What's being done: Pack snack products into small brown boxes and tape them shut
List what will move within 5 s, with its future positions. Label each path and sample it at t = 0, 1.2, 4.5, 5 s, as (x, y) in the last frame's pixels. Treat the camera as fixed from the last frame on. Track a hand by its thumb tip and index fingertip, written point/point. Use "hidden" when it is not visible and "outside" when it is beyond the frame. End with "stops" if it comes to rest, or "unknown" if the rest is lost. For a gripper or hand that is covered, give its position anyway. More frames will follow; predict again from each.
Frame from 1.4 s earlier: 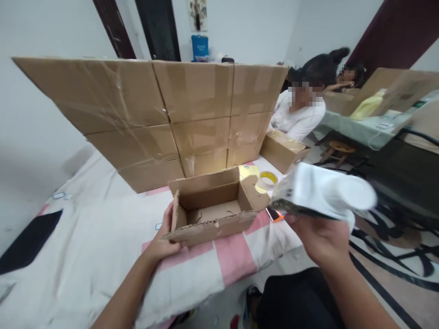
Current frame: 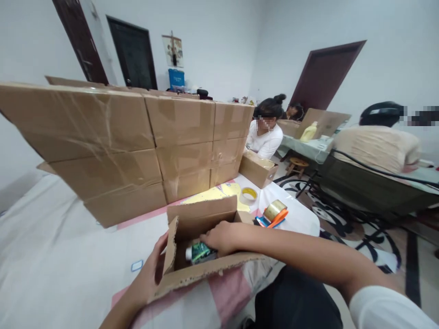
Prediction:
white and green drink carton: (201, 251) (200, 251) (210, 244) (210, 244)
right hand: (215, 254)/(202, 243) (214, 252)/(210, 247) (265, 250)/(240, 236) (244, 239)/(237, 232)

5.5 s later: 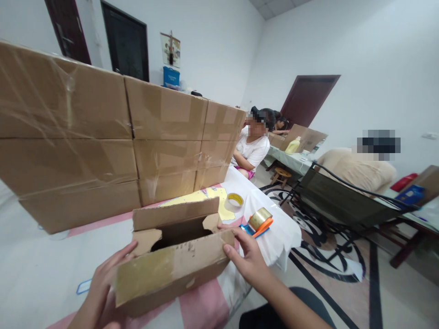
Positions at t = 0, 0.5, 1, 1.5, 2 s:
right hand: (224, 245)/(220, 231) (222, 243)/(221, 222) (222, 243)/(222, 216) (218, 232)/(216, 203) (219, 225)/(210, 222)

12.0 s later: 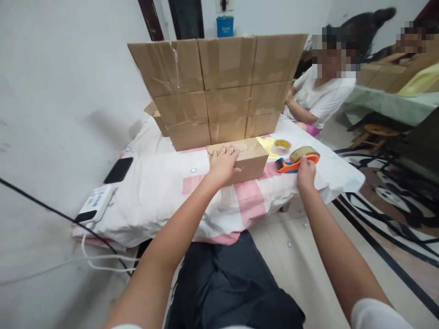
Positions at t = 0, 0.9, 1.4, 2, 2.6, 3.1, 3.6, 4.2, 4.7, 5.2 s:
orange and blue tape dispenser: hidden (279, 164) (278, 163) (277, 164) (277, 163) (281, 165) (272, 179) (265, 197) (319, 173) (276, 167)
strip of clear tape: hidden hidden hidden hidden hidden (273, 187) (257, 209) (244, 230) (172, 239) (211, 209)
left hand: (238, 171)/(240, 152) (269, 183)/(274, 174) (270, 182)/(268, 172) (270, 180)/(267, 174) (275, 171)/(276, 176) (276, 192)/(276, 199) (257, 216)/(259, 226) (238, 233)/(235, 236) (171, 241)/(170, 248) (211, 207)/(209, 219)

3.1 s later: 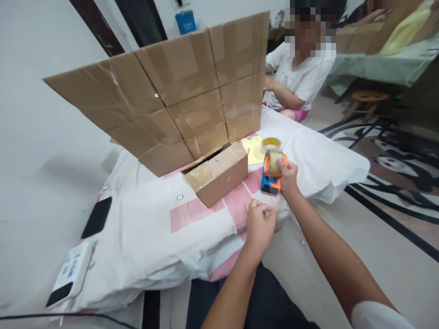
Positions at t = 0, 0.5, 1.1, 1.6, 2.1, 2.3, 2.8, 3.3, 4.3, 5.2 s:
orange and blue tape dispenser: (273, 171) (265, 192) (260, 224) (318, 186) (267, 178) stops
strip of clear tape: (270, 201) (256, 236) (243, 276) (161, 305) (199, 257) (212, 262) (239, 262) (231, 181) (210, 159) (206, 173)
left hand: (275, 207)/(276, 216) (258, 248)/(262, 260) (238, 279)/(237, 279) (158, 314)/(160, 319) (197, 259)/(200, 272) (211, 259)/(211, 272) (242, 272)/(241, 269) (217, 184)/(204, 158) (212, 190)/(209, 169) (216, 183)/(209, 172)
right hand: (278, 158)/(278, 168) (287, 178)/(272, 183) (290, 199)/(269, 206) (371, 161)/(328, 165) (284, 177)/(285, 179) (227, 268)/(225, 250) (234, 257)/(234, 266) (234, 188)/(239, 180) (208, 174)/(212, 149) (210, 181)/(209, 165)

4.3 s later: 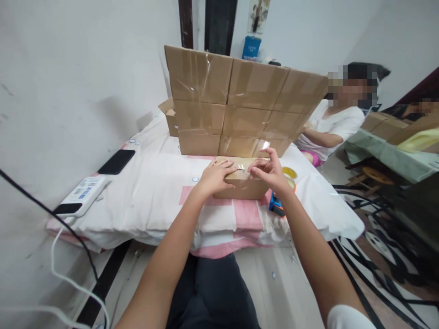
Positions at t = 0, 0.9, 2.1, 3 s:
strip of clear tape: (257, 160) (242, 170) (242, 167) (247, 174)
left hand: (235, 186)/(238, 169) (242, 182)/(238, 170) (243, 182)/(238, 170) (230, 190)/(238, 180)
right hand: (252, 170)/(260, 154) (244, 177)/(248, 165) (240, 158)/(243, 158) (246, 182)/(253, 158)

